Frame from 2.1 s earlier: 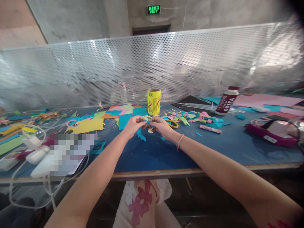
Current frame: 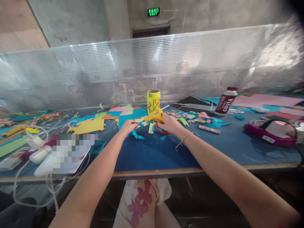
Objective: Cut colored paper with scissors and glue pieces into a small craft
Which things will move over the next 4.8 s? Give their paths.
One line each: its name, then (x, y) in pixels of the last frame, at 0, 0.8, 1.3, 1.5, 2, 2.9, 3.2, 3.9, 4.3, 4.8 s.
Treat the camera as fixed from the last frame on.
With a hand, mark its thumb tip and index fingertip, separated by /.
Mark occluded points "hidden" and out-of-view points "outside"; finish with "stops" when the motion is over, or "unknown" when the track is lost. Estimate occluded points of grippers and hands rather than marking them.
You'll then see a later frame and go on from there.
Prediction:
small green and blue paper strip: (139, 121) (138, 120) (138, 121) (140, 121) (144, 119) (147, 119) stops
left hand: (139, 124)/(138, 127) (137, 123)/(136, 127) (138, 121)/(136, 124) (139, 119)/(138, 120) (143, 118)/(142, 118) (144, 117)/(143, 118) (140, 118)/(140, 116) (141, 121)/(140, 118) (143, 119)/(140, 118) (145, 120)/(142, 119)
right hand: (158, 122)/(160, 118) (158, 123)/(160, 120) (157, 123)/(161, 118) (156, 125)/(161, 120) (147, 125)/(147, 125) (150, 119)/(151, 118) (152, 118)/(153, 116) (151, 121)/(150, 118) (151, 121)/(152, 119) (151, 121)/(152, 119)

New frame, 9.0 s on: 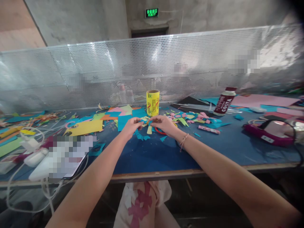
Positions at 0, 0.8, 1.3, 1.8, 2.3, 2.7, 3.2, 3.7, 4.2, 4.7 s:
left hand: (145, 122)/(142, 121) (145, 123)/(143, 122) (145, 123)/(142, 122) (146, 123)/(143, 123) (148, 124)/(146, 124) stops
right hand: (150, 126)/(148, 121) (150, 124)/(150, 122) (153, 120)/(153, 120) (152, 118)/(154, 119) (151, 121)/(152, 121) stops

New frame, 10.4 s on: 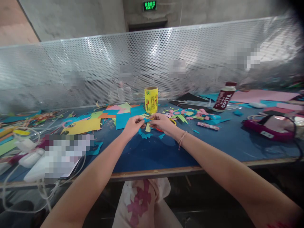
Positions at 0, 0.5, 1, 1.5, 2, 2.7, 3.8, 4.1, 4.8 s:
small green and blue paper strip: (147, 117) (147, 116) (147, 117) (147, 117) (147, 117) (148, 117) (138, 116) (138, 116) (126, 113)
left hand: (145, 121)/(144, 121) (145, 120)/(145, 121) (146, 121)/(146, 122) (147, 122)/(147, 123) (146, 121)/(146, 122) (147, 121)/(147, 120) (138, 115)/(138, 117) (139, 117)/(138, 116) (127, 112)/(125, 116)
right hand: (149, 122)/(150, 119) (148, 119)/(152, 120) (148, 122)/(151, 122) (150, 122)/(151, 122) (149, 123)/(150, 121) (151, 122)/(152, 122) (148, 125)/(150, 125) (145, 126)/(147, 127) (158, 115)/(158, 120)

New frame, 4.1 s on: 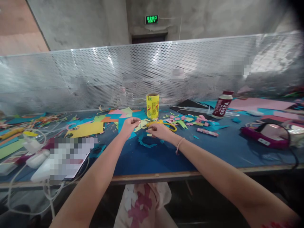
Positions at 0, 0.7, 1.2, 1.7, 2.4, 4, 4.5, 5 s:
yellow hot glue gun: (153, 124) (153, 124) (154, 124) (158, 118) (200, 98) (174, 124) stops
small green and blue paper strip: (140, 121) (129, 118) (132, 119) (130, 118) (134, 122) (146, 120) (149, 120) (149, 120)
left hand: (141, 122)/(140, 121) (130, 116)/(128, 120) (134, 119)/(133, 119) (130, 117)/(131, 118) (135, 121)/(136, 123) unknown
right hand: (147, 131)/(148, 132) (160, 120)/(159, 126) (159, 123)/(160, 122) (161, 122)/(163, 122) (198, 104)/(196, 105) (148, 123)/(147, 124) (152, 121)/(150, 122) (152, 121)/(150, 122)

